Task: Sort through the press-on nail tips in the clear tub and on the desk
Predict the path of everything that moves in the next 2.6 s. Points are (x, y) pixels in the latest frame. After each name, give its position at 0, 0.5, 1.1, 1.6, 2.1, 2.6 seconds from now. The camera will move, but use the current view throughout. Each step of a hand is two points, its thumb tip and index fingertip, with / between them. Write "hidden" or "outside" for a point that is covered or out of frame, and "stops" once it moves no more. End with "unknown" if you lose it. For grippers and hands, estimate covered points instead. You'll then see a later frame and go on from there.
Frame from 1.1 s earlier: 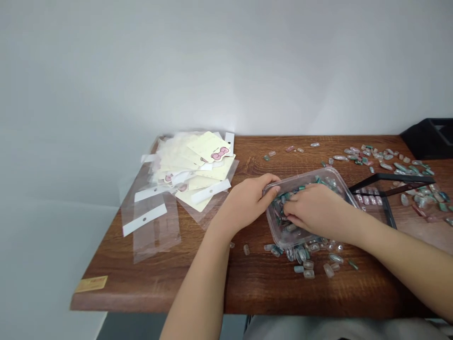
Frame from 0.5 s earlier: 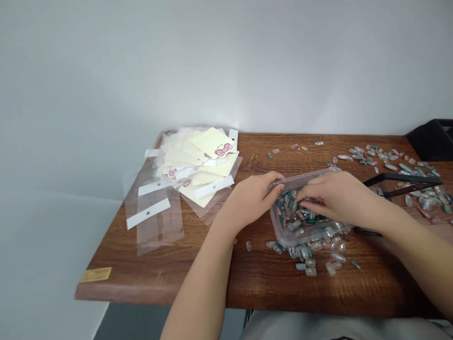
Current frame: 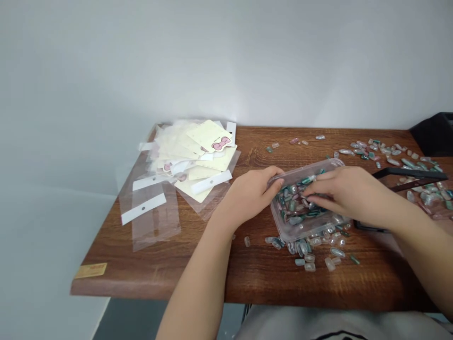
clear plastic tub of nail tips: (309, 200) (286, 178) (277, 160) stops
dark teal nail tip: hidden (317, 227) (317, 227) (313, 215) (309, 203) (306, 204)
left hand: (282, 179)/(285, 178) (253, 167)/(256, 166) (307, 193)/(299, 187) (321, 218)/(317, 214) (309, 208)/(310, 202) (289, 280)/(300, 273)
right hand: (311, 195)/(309, 198) (374, 250)/(360, 249) (406, 270)/(395, 267) (404, 267)/(395, 265) (407, 265)/(397, 264) (361, 258)/(352, 260)

